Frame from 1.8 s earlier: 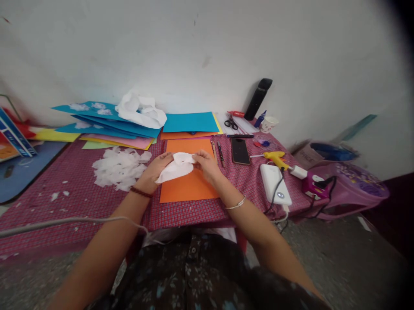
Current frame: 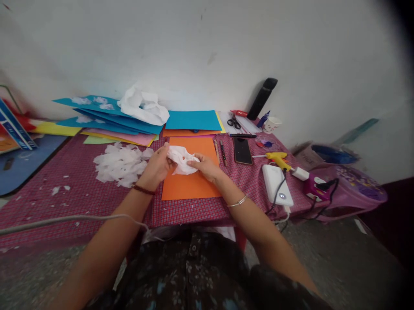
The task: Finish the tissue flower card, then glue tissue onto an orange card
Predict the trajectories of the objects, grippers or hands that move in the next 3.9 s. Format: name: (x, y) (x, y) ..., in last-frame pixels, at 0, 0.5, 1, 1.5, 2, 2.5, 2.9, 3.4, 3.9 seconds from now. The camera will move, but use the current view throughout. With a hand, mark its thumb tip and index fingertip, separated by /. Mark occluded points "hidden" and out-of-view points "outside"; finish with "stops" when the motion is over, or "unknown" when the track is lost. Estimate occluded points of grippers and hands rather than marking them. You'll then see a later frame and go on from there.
white tissue sheet: (182, 160) (182, 154) (180, 158) (180, 176) (183, 179) (185, 178) (187, 170) (180, 151) (168, 162)
left hand: (172, 144)/(174, 150) (169, 154)/(167, 148) (177, 150)/(173, 151) (183, 157)/(178, 161) (186, 162)/(183, 158) (184, 163)/(182, 165) (161, 137)/(172, 141) (168, 150)/(165, 146) (159, 157)/(165, 144)
right hand: (186, 163)/(188, 160) (192, 154)/(193, 150) (191, 154)/(192, 157) (186, 163)/(192, 168) (187, 165)/(189, 159) (195, 158)/(198, 153) (196, 155)/(201, 153) (198, 154)/(200, 149) (185, 167)/(185, 157)

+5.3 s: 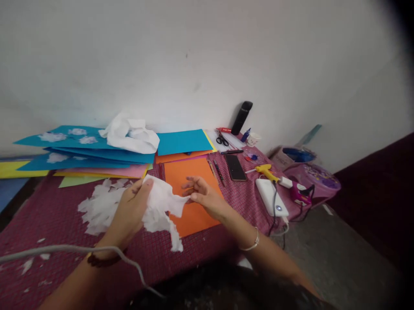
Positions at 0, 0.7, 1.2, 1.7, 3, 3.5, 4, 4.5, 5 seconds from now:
white tissue sheet: (162, 205) (198, 219) (202, 200) (194, 195) (209, 192) (206, 188) (209, 182) (199, 179) (198, 182)
left hand: (155, 181)/(152, 194) (187, 203)/(183, 210) (191, 186)/(190, 190) (185, 176)/(183, 181) unknown
right hand: (190, 196)/(189, 181) (218, 197)/(217, 201) (214, 191)/(209, 189) (195, 189)/(195, 191) (203, 182)/(204, 180) (205, 175)/(203, 175) (214, 169)/(212, 170) (212, 170)/(215, 173) (208, 176)/(210, 177)

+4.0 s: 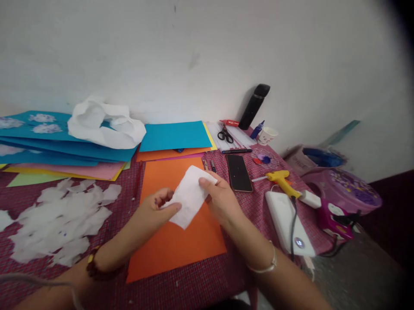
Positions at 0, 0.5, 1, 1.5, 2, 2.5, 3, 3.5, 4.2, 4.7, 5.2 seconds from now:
white tissue sheet: (190, 196) (177, 191) (173, 197) (172, 191) (168, 207) (174, 205) (179, 205) (171, 200) (181, 201) (184, 200) (98, 188)
left hand: (185, 206)/(178, 202) (171, 192)/(164, 186) (162, 179)/(163, 182) (162, 195)/(164, 180) (168, 197)/(164, 196) (157, 187)/(156, 183) (180, 205)/(178, 218) (168, 197)/(156, 209) (173, 207)/(158, 219) (175, 216)/(168, 229) (98, 194)/(103, 198)
right hand: (198, 179)/(198, 178) (196, 179)/(202, 183) (189, 188)/(194, 188) (193, 188)/(189, 190) (183, 201)/(178, 200) (181, 207)/(182, 207) (181, 205)/(182, 205) (182, 191)/(185, 186) (186, 198)/(189, 199) (187, 194)/(188, 196) (193, 179)/(197, 185)

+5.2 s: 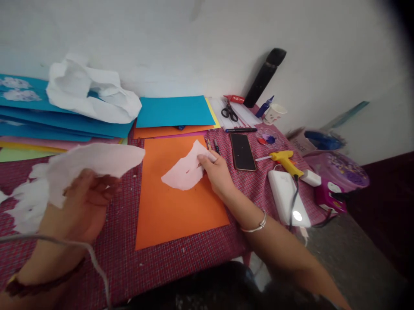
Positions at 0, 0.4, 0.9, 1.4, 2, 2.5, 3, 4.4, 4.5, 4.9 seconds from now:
white tissue sheet: (94, 164) (125, 187) (166, 175) (168, 186) (163, 198) (165, 196) (174, 186) (177, 203) (177, 203) (170, 195)
thin tissue layer with holes: (188, 170) (175, 169) (175, 166) stops
left hand: (95, 170)/(100, 174) (128, 184)/(123, 179) (152, 190)/(156, 198) (164, 195)/(162, 192) (155, 188)/(149, 198) (158, 188)/(155, 195) (152, 198)/(165, 192) (163, 212)/(166, 211) (168, 210)/(170, 211) (158, 202)/(159, 215)
right hand: (197, 156)/(201, 162) (193, 164)/(192, 154) (164, 190)/(169, 189) (168, 191)/(173, 194) (173, 194)/(173, 195) (166, 192)/(176, 192) (177, 185)/(180, 184) (167, 207)/(176, 200) (166, 210)/(175, 200) (174, 185)/(181, 185)

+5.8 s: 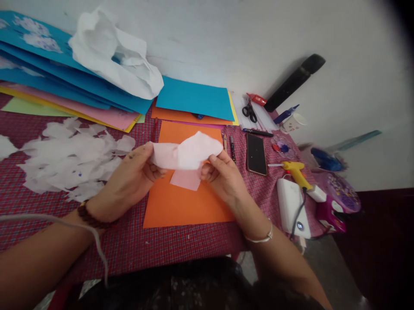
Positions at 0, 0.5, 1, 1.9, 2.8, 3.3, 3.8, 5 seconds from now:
white tissue sheet: (192, 152) (207, 168) (226, 167) (189, 190) (183, 172) (178, 205) (171, 206) (172, 186)
thin translucent tissue strip: (165, 155) (150, 156) (141, 140) (170, 143) stops
left hand: (154, 142)/(161, 144) (165, 161)/(159, 161) (138, 153)/(141, 155) (192, 199)/(187, 196) (161, 173)/(153, 170) (183, 187)/(182, 184) (184, 192)/(180, 185) (170, 170)/(167, 165)
right hand: (207, 157)/(206, 155) (219, 160)/(225, 166) (225, 153)/(229, 161) (193, 183)/(190, 186) (203, 173)/(204, 163) (191, 181)/(192, 181) (191, 183)/(193, 181) (198, 171)/(197, 166)

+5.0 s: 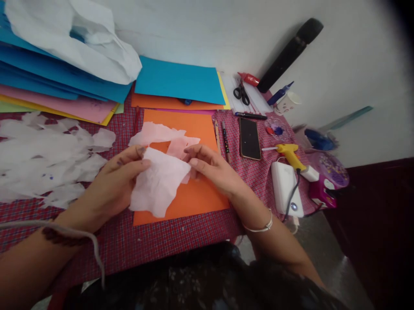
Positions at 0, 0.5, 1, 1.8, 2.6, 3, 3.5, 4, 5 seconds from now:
white tissue sheet: (158, 181) (151, 197) (160, 199) stops
left hand: (154, 164)/(151, 159) (160, 162)/(156, 162) (171, 183)/(172, 186) (173, 185)/(170, 190) (170, 181)/(169, 194) (173, 186)/(171, 193) (171, 185)/(168, 194) (172, 185)/(165, 192) (168, 187)/(168, 190)
right hand: (186, 163)/(185, 157) (179, 170)/(187, 176) (183, 179)/(180, 185) (174, 183)/(181, 183) (172, 183)/(181, 183) (170, 186)/(180, 184) (173, 184)/(180, 183) (175, 184)/(177, 186) (178, 186)/(175, 187)

